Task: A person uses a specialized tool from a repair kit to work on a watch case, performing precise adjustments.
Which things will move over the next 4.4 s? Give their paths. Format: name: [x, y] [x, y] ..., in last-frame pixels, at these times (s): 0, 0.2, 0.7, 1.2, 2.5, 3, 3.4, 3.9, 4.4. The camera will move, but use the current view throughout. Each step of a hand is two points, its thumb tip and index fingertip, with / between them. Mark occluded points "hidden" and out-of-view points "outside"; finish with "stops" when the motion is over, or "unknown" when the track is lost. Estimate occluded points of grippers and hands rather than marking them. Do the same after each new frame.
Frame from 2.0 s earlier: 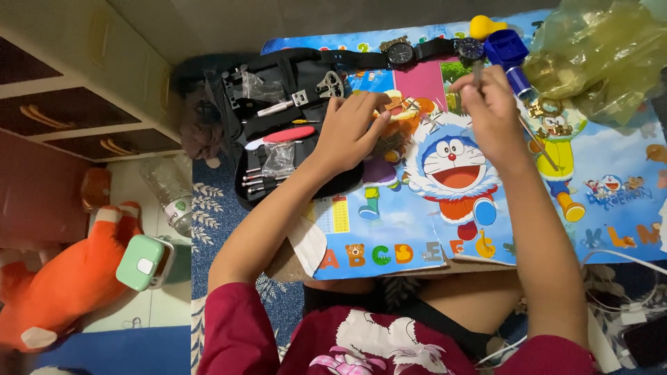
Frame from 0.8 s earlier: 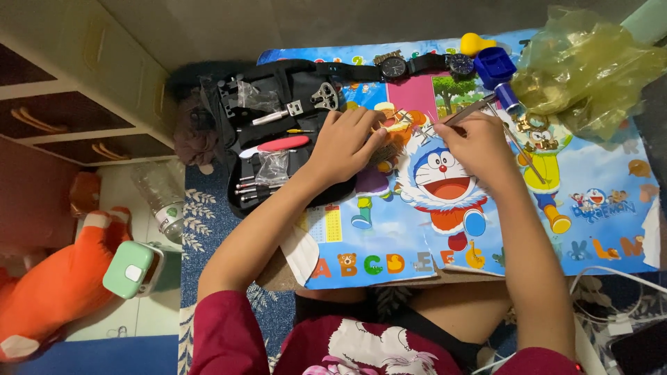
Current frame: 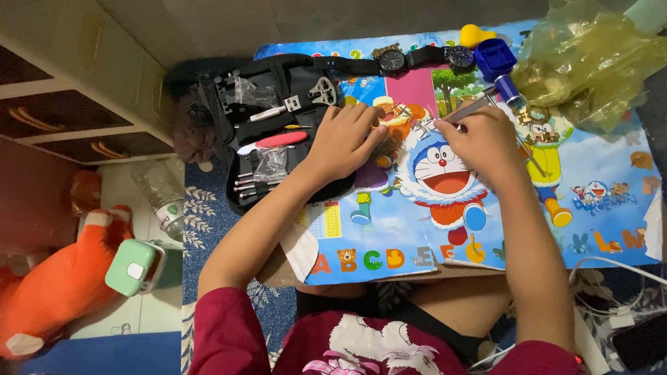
metal tweezers: [464, 111] [462, 114] [452, 114] [455, 105] [429, 127] [433, 127] [462, 109] [451, 116] [455, 111]
left hand: [386, 126]/[377, 126] [385, 125]/[376, 126] [383, 125]/[376, 127] [383, 129]/[381, 126] [384, 131]/[380, 137] [383, 131]/[379, 137] [389, 143]/[376, 153] [389, 138]/[373, 151] [391, 144]/[383, 155]
right hand: [442, 120]/[451, 124] [436, 121]/[445, 128] [418, 128]/[433, 137] [436, 120]/[451, 141] [400, 135]/[414, 155] [406, 135]/[422, 158] [438, 108]/[455, 120] [428, 117]/[443, 132] [435, 120]/[449, 146]

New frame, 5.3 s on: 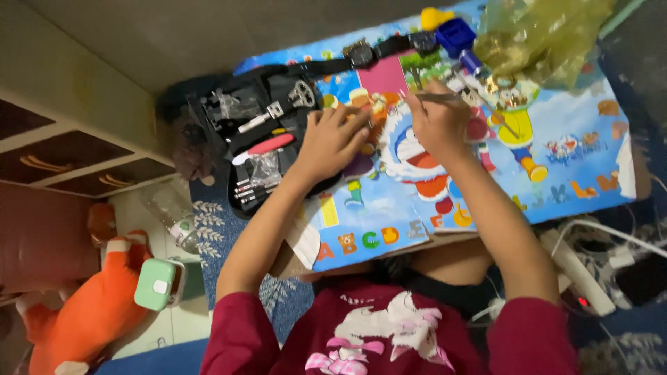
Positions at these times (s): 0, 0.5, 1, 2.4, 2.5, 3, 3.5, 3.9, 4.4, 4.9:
metal tweezers: [434, 98] [397, 124] [412, 120] [419, 120] [419, 121] [432, 117] [422, 123] [411, 132] [416, 146] [409, 147]
left hand: [367, 131]/[371, 113] [371, 149]/[363, 128] [368, 153]/[366, 139] [377, 147]/[380, 125] [378, 147]/[378, 121] [371, 155]/[381, 125] [369, 157]/[377, 128] [368, 155]/[372, 135] [369, 155]/[363, 143] [369, 155]/[363, 141]
right hand: [406, 92]/[416, 108] [375, 126]/[388, 136] [382, 124]/[393, 139] [409, 129]/[414, 136] [407, 129]/[414, 134] [418, 116]/[428, 134] [407, 122]/[419, 134] [397, 127]/[409, 138] [401, 131]/[414, 145] [397, 134]/[410, 149]

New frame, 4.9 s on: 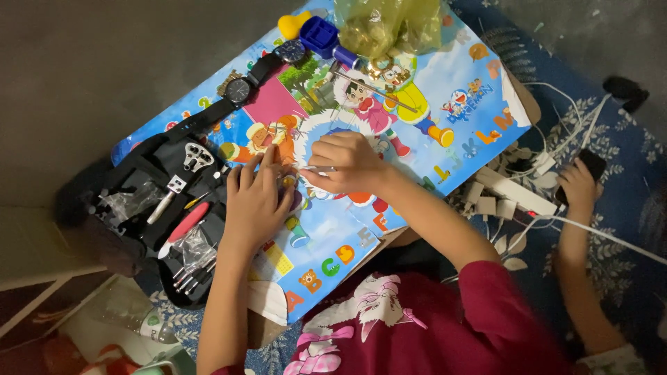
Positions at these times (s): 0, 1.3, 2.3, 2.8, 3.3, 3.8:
metal tweezers: [318, 169] [344, 80] [323, 161] [334, 142] [341, 131] [345, 115]
left hand: [290, 184]/[278, 173] [300, 197]/[271, 167] [285, 179]/[265, 175] [256, 165]/[261, 169] [287, 183]/[265, 168] [286, 185]/[276, 175]
right hand: [301, 163]/[320, 170] [310, 96]/[333, 110] [302, 167]/[325, 166] [298, 152]/[325, 160] [305, 138]/[333, 148] [316, 128]/[340, 141]

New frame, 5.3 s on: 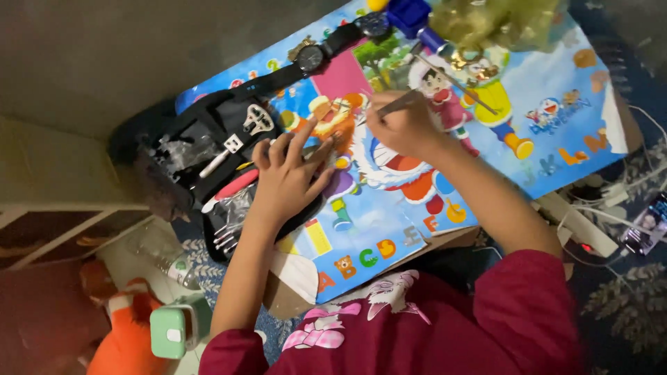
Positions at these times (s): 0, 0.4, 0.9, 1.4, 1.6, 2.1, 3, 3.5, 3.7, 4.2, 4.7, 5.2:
metal tweezers: [394, 106] [375, 105] [367, 125] [374, 108] [394, 105] [381, 106] [363, 112] [384, 106] [391, 108] [384, 109] [385, 101] [400, 96]
left hand: [333, 166]/[332, 141] [337, 167]/[333, 144] [333, 172]/[329, 143] [331, 170]/[319, 145] [332, 170]/[319, 149] [313, 150]/[291, 146] [333, 162]/[308, 149] [329, 159]/[312, 150] stops
right hand: [368, 104]/[392, 127] [348, 122]/[359, 148] [339, 128]/[361, 147] [351, 115]/[362, 149] [366, 112]/[382, 141] [356, 110]/[375, 137] [338, 111]/[359, 129] [346, 101]/[357, 118] [359, 105]/[378, 124] [357, 110]/[382, 134] [361, 101]/[383, 120] [371, 108]/[383, 130]

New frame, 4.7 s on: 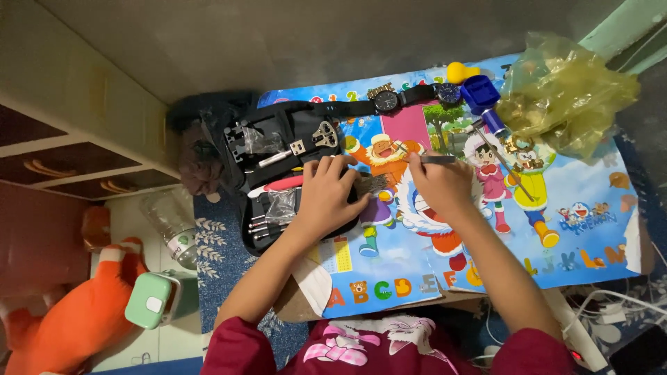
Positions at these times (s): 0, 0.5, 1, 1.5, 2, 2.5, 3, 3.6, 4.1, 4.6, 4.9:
metal tweezers: [432, 159] [449, 160] [448, 160] [450, 161] [448, 163] [436, 171] [437, 173] [440, 175] [429, 174] [420, 182] [420, 182]
right hand: [411, 152]/[425, 175] [420, 162]/[424, 184] [422, 157]/[443, 184] [422, 152]/[439, 170] [424, 154]/[438, 171] [419, 158]/[433, 173] [416, 156]/[434, 175] [415, 167]/[420, 193] [405, 165]/[416, 189] [399, 172]/[406, 184] [398, 171]/[406, 186]

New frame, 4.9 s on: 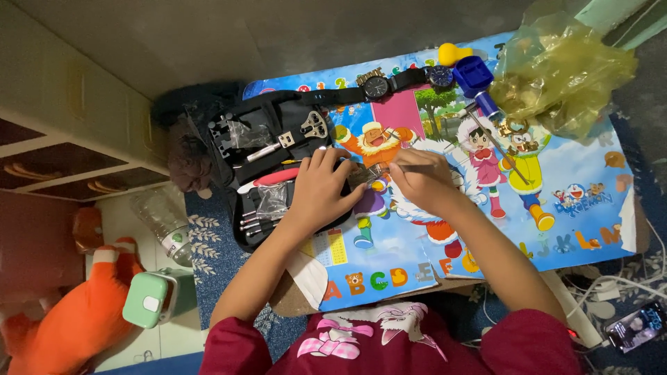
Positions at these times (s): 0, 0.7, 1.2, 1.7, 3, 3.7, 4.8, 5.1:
metal tweezers: [413, 169] [450, 150] [441, 147] [428, 161] [408, 191] [419, 165] [443, 164] [448, 154]
left hand: [362, 184]/[352, 171] [368, 189]/[362, 175] [370, 189]/[367, 171] [369, 187]/[365, 169] [368, 185]/[353, 178] [365, 188]/[351, 181] [365, 185]/[356, 174] [365, 186]/[357, 173]
right hand: [390, 158]/[398, 173] [427, 142]/[440, 159] [422, 144]/[432, 156] [400, 155]/[404, 177] [391, 179]/[409, 195] [389, 166]/[402, 190] [411, 155]/[425, 167] [423, 143]/[439, 154]

